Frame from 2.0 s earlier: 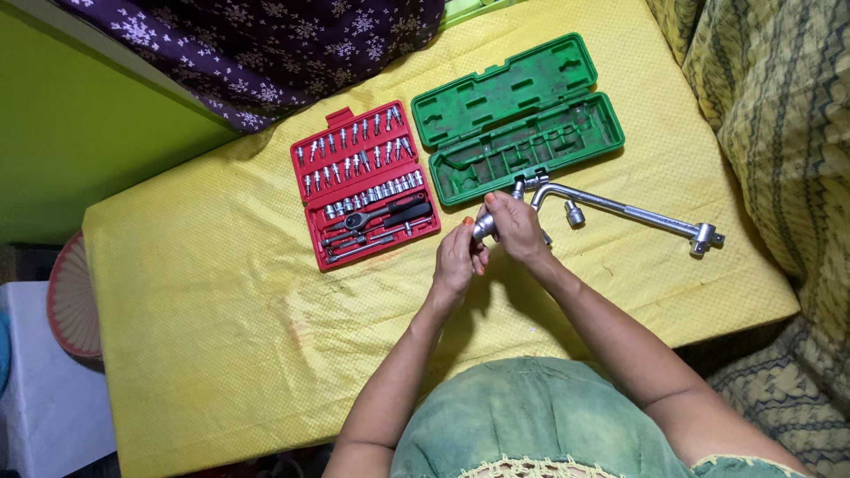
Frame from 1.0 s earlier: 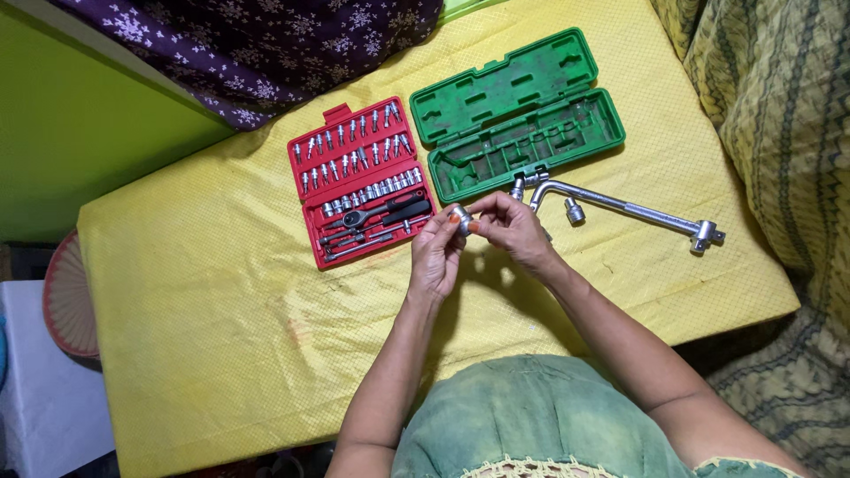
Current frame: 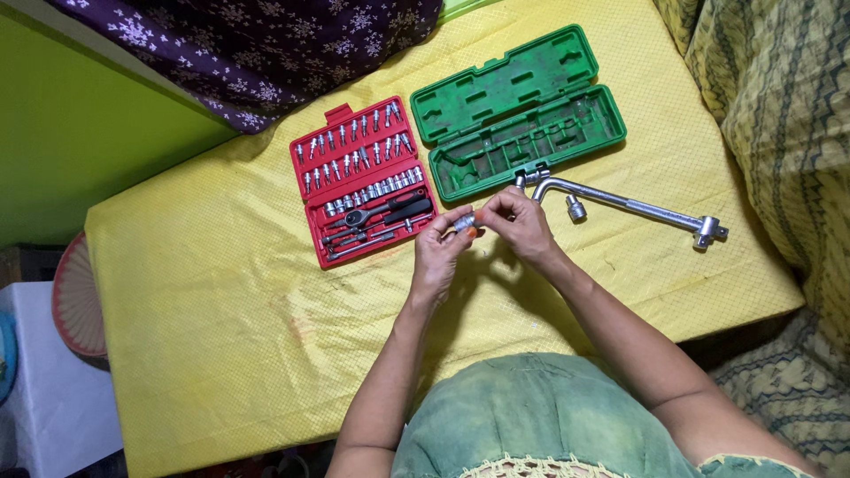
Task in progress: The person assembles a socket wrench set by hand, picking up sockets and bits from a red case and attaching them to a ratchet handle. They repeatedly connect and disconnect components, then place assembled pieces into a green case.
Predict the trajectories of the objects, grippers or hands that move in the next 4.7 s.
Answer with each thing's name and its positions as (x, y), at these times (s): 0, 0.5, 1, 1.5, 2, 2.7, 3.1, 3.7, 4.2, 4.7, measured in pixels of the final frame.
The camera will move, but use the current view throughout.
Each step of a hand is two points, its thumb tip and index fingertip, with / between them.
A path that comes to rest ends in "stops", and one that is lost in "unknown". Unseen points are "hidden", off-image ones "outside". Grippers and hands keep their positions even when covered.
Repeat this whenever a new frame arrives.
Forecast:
large chrome socket: (464, 224) (471, 219) (468, 220) (474, 227) (475, 227) (472, 223) (474, 225) (478, 227) (481, 227) (472, 226)
right hand: (479, 216)/(483, 222) (478, 220)/(481, 219) (479, 217)/(477, 204) (482, 215)/(484, 213) (480, 217)/(479, 213) (483, 213)/(479, 209) (484, 215)/(481, 213) (484, 214)/(483, 211) (490, 204)/(486, 203) (484, 222)/(481, 215)

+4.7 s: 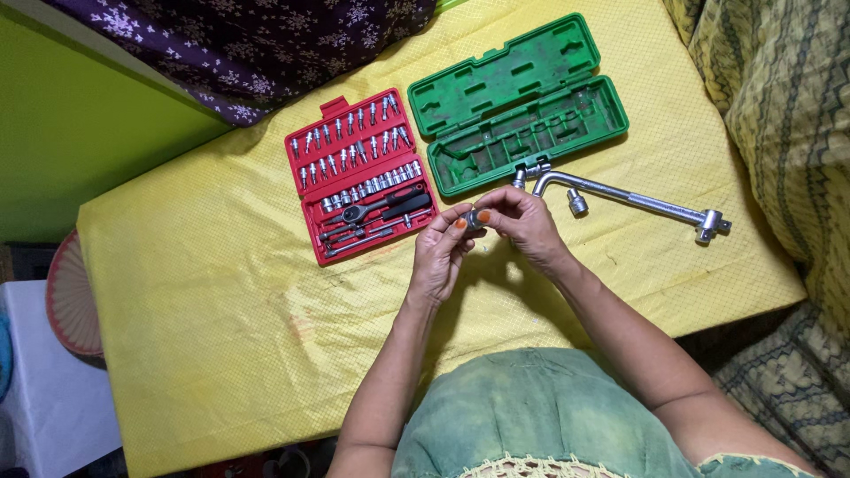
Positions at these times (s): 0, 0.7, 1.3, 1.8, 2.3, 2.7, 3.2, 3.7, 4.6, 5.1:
large chrome socket: (473, 219) (474, 218) (472, 217) (471, 229) (466, 222) (465, 230) (472, 218) (472, 222) (485, 179) (485, 157)
left hand: (461, 222)/(467, 208) (471, 230)/(462, 206) (463, 221)/(464, 198) (465, 221)/(463, 195) (453, 216)/(467, 211) (454, 215)/(460, 224) (464, 220)/(465, 211) (464, 219)/(464, 211) (472, 180)/(472, 165) (482, 166)/(473, 143)
right hand: (484, 216)/(481, 209) (487, 209)/(484, 207) (479, 217)/(478, 199) (478, 221)/(478, 215) (480, 212)/(477, 203) (471, 214)/(472, 217) (481, 211)/(476, 208) (483, 219)/(480, 211) (495, 190)/(494, 173) (503, 173)/(492, 151)

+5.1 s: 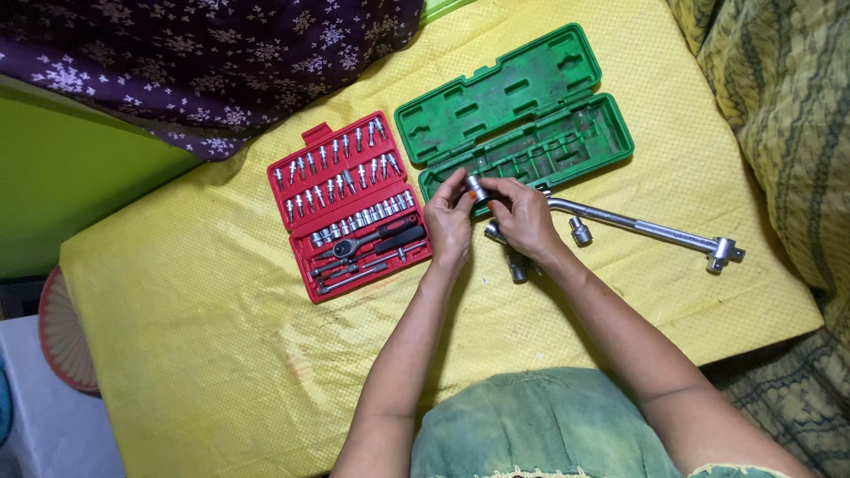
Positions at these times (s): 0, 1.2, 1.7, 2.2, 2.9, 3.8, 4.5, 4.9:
large chrome socket: (475, 187) (472, 216) stops
chrome socket: (494, 232) (505, 231) (491, 250) (495, 278) (495, 279) (504, 280) (494, 273) (483, 280)
left hand: (473, 193)/(462, 170) (497, 237)/(500, 218) (493, 257)/(489, 238) (485, 274)/(492, 265) (490, 279)/(502, 274) (495, 288)/(494, 275) (475, 274)/(491, 279) (485, 286)/(481, 264)
right hand: (495, 203)/(483, 181) (527, 223)/(518, 217) (500, 247)/(507, 238) (497, 254)/(489, 250) (502, 265)/(500, 262) (510, 245)/(504, 265) (491, 275)/(487, 257) (497, 260)/(484, 261)

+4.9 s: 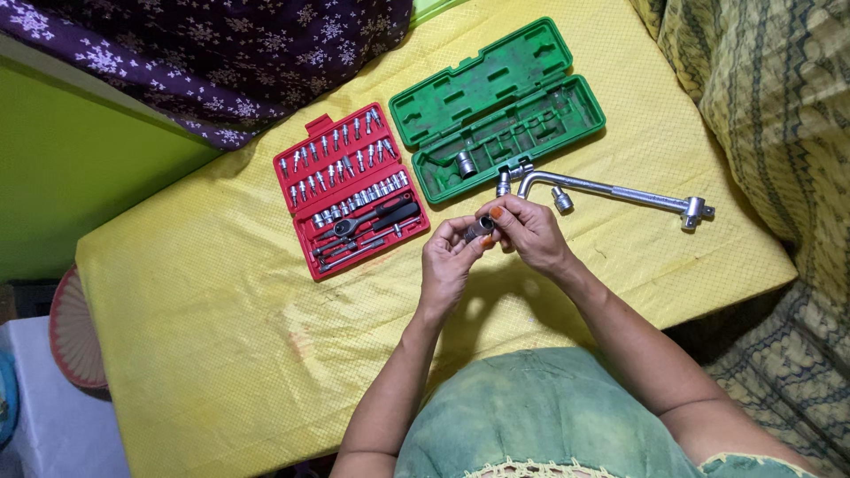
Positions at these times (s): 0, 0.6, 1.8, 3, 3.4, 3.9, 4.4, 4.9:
left hand: (482, 237)/(478, 219) (490, 250)/(485, 231) (480, 241)/(472, 230) (478, 239)/(472, 226) (476, 237)/(473, 226) (457, 225)/(475, 241) (461, 230)/(487, 250) (470, 234)/(476, 238)
right hand: (492, 211)/(480, 215) (489, 218)/(490, 224) (487, 217)/(484, 226) (485, 221)/(480, 218) stops

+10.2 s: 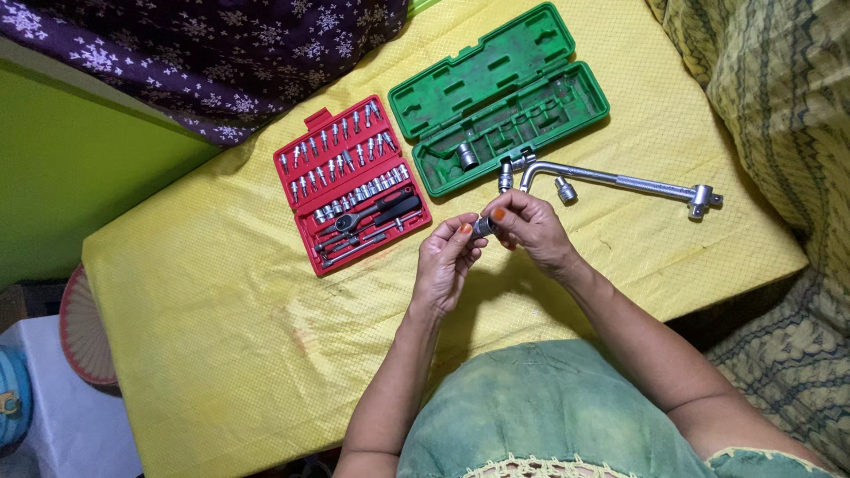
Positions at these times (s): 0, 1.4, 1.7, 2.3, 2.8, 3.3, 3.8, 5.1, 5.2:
left hand: (467, 226)/(474, 217) (474, 237)/(462, 217) (477, 237)/(465, 217) stops

